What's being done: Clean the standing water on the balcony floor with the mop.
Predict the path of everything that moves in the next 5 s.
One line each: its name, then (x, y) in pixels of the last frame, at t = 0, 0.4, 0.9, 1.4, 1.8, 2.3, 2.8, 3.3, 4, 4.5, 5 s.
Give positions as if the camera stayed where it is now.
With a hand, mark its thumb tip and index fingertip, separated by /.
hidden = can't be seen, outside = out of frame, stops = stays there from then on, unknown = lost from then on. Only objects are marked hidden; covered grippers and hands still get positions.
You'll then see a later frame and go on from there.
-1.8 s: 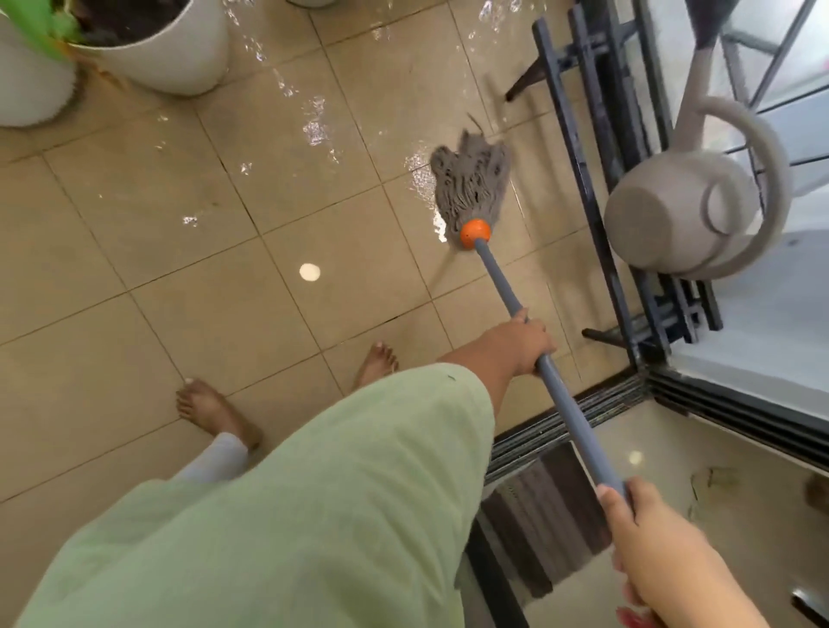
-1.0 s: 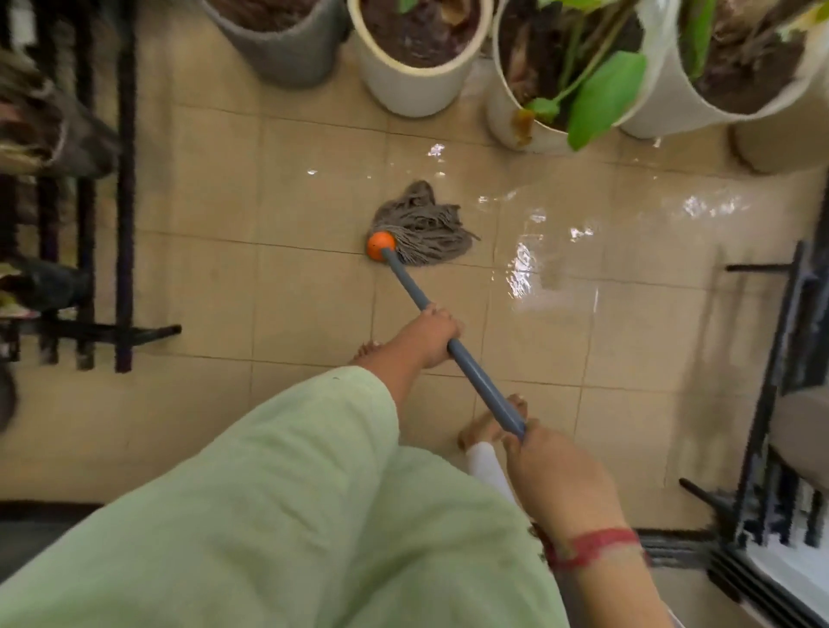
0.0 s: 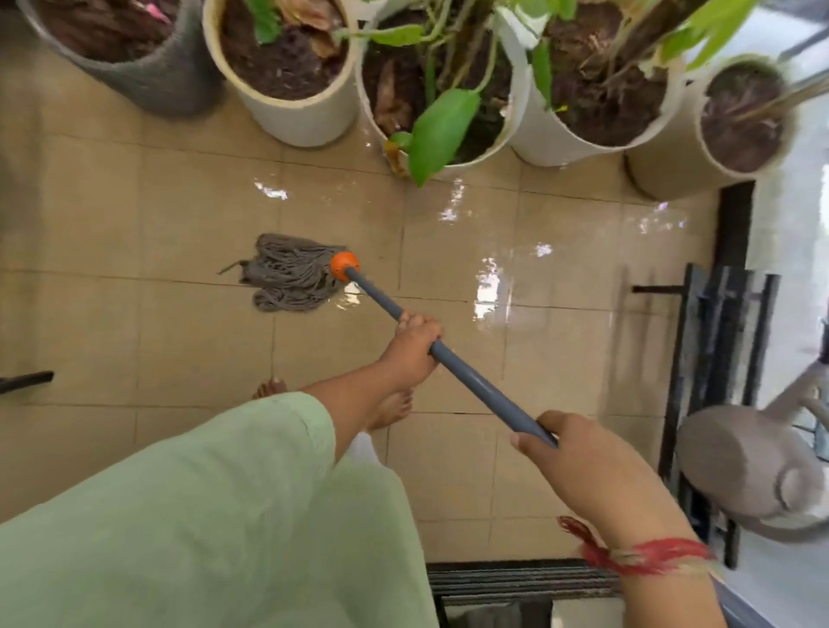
grey string mop with orange collar and blue-grey handle: (442, 352) (581, 372) (533, 338) (313, 317) (137, 290) (200, 321) (392, 342) (363, 300) (354, 360) (362, 311) (283, 270)
left hand: (437, 352)/(437, 342) (560, 363)/(563, 351) (518, 335)/(525, 321) (316, 311)/(325, 305) (157, 291)/(161, 283) (199, 321)/(205, 318) (384, 329)/(394, 323) (352, 291)/(373, 279) (356, 350)/(365, 334) (359, 312)/(373, 299) (295, 273)/(307, 265)
right hand: (514, 424)/(521, 432) (623, 456)/(623, 484) (559, 418)/(560, 439) (309, 386)/(325, 406) (147, 331)/(179, 333) (230, 361)/(256, 360) (413, 420)/(420, 450) (369, 362)/(375, 389) (361, 444)/(374, 464) (368, 384)/(377, 411) (269, 322)/(281, 343)

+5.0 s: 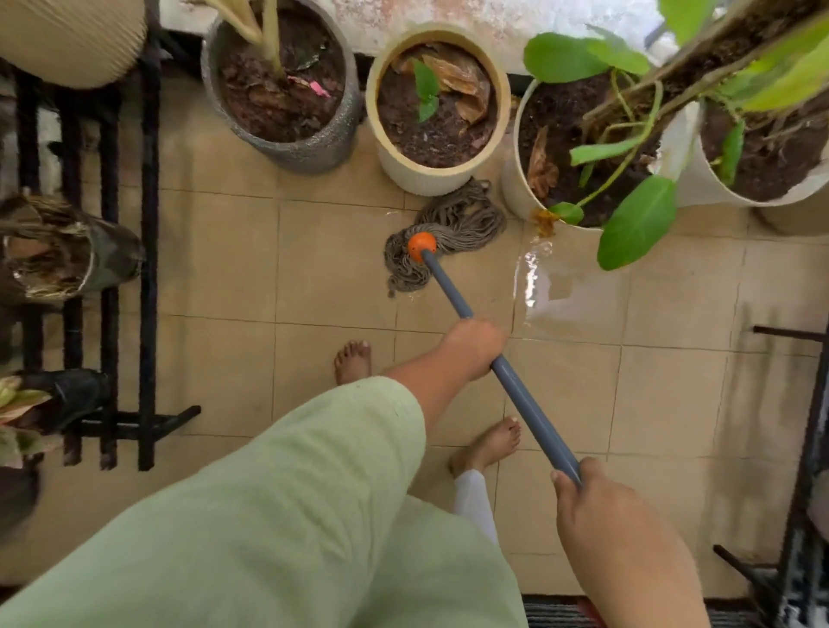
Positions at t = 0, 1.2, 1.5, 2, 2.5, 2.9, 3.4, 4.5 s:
grey string mop with orange collar and blue-grey handle: (501, 368) (421, 327) (449, 284) (349, 341) (360, 427) (531, 413) (525, 498) (378, 443)
left hand: (480, 354)/(486, 342) (408, 323)/(409, 315) (436, 276)/(441, 267) (359, 329)/(355, 315) (359, 401)/(352, 392) (516, 386)/(510, 378) (503, 461)/(504, 450) (366, 409)/(368, 398)
right hand: (556, 456)/(566, 474) (486, 382)/(504, 388) (505, 345)/(517, 362) (389, 409)/(406, 403) (427, 492)/(430, 487) (594, 519)/(593, 524) (584, 627)/outside (408, 539)/(418, 546)

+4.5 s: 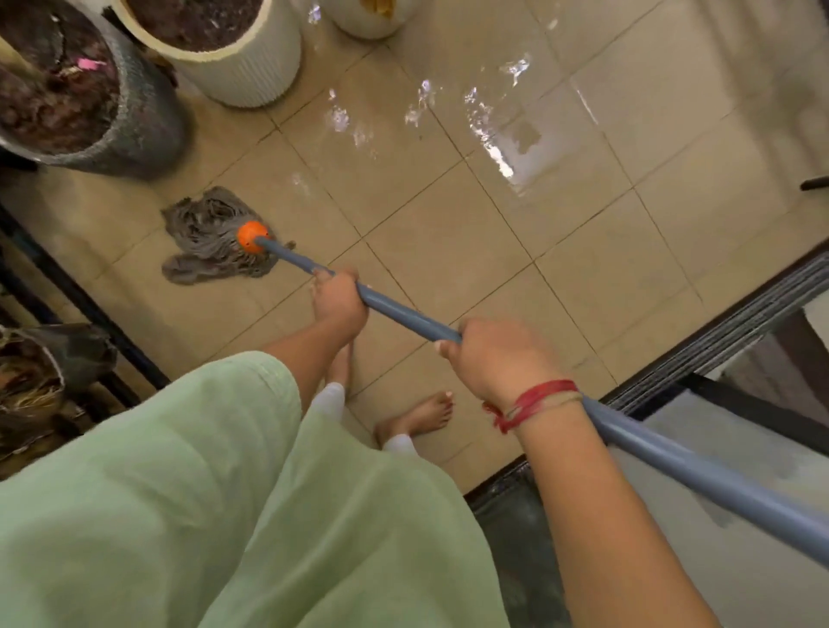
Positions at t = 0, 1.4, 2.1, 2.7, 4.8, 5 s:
grey string mop with orange collar and blue-grey handle: (373, 299) (376, 366) (470, 426) (495, 627) outside (377, 520)
left hand: (357, 294)/(353, 286) (369, 348)/(373, 338) (452, 401)/(456, 392) (477, 588)/(493, 569) unknown
right hand: (434, 332)/(458, 339) (398, 427)/(409, 424) (508, 497)/(508, 494) outside outside (384, 607)/(383, 615)

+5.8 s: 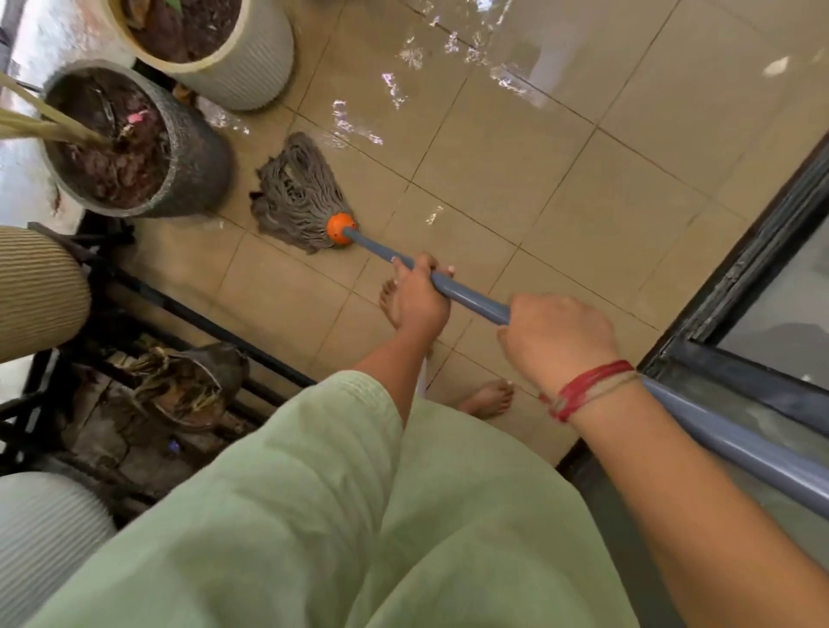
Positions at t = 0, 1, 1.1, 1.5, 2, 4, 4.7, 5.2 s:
grey string mop with orange collar and blue-grey handle: (448, 286) (611, 573) (625, 556) (731, 403) (698, 530) (211, 190) (342, 210) (499, 371)
left hand: (435, 283)/(436, 270) (615, 542)/(617, 504) (615, 524)/(618, 500) (691, 406)/(727, 363) (643, 531)/(691, 494) (237, 207)/(227, 202) (355, 211)/(348, 213) (511, 358)/(509, 355)
right hand: (510, 308)/(511, 304) outside outside (749, 451)/(725, 460) (712, 604)/(686, 623) (176, 142)/(204, 141) (332, 179)/(350, 150) (483, 367)/(460, 409)

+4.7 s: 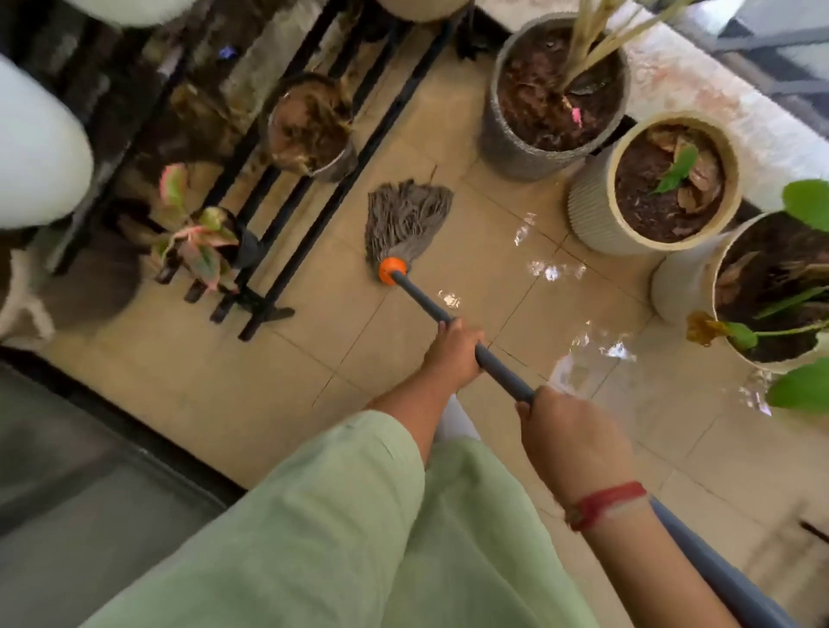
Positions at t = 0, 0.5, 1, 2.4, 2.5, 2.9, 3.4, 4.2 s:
grey string mop with orange collar and blue-grey handle: (487, 360) (335, 479) (312, 485) (514, 380) (485, 404) (423, 459) (454, 316) (561, 257)
left hand: (483, 354)/(480, 342) (341, 472)/(343, 468) (320, 464)/(320, 474) (514, 369)/(510, 360) (487, 387)/(480, 379) (441, 425)/(432, 432) (436, 318)/(423, 314) (562, 256)/(552, 251)
right hand: (519, 391)/(538, 401) (351, 495)/(308, 463) (305, 484)/(314, 468) (548, 413)/(571, 416) (512, 438)/(535, 438) (429, 491)/(449, 478) (462, 297)/(470, 288) (606, 278)/(622, 286)

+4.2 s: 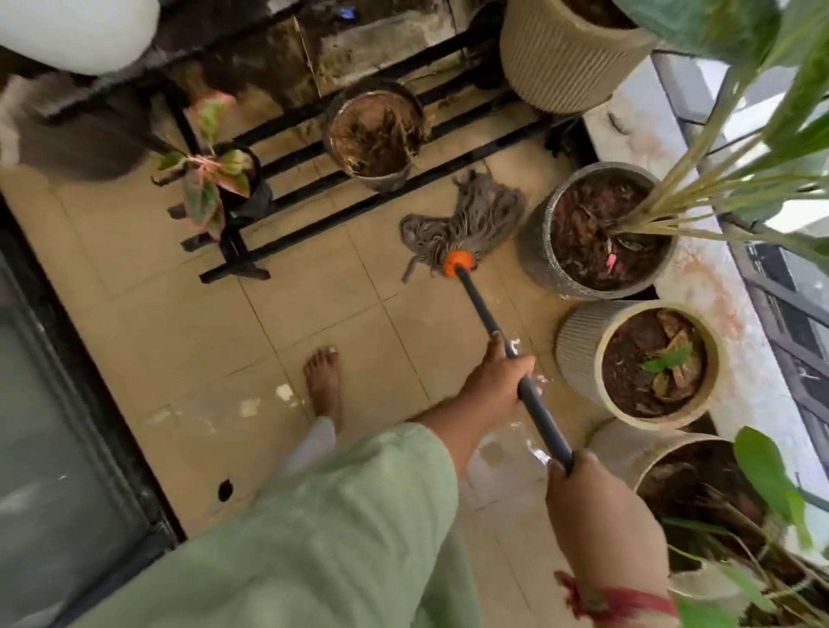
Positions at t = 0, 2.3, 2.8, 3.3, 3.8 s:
grey string mop with orange collar and blue-grey handle: (527, 392) (533, 331) (551, 552) (585, 472) (475, 511)
left hand: (530, 386)/(524, 375) (512, 316)/(529, 306) (522, 535)/(532, 512) (566, 464)/(576, 450) (471, 494)/(482, 478)
right hand: (553, 448)/(563, 460) (550, 374)/(549, 389) (571, 605)/outside (600, 543)/(588, 546) (475, 583)/(462, 607)

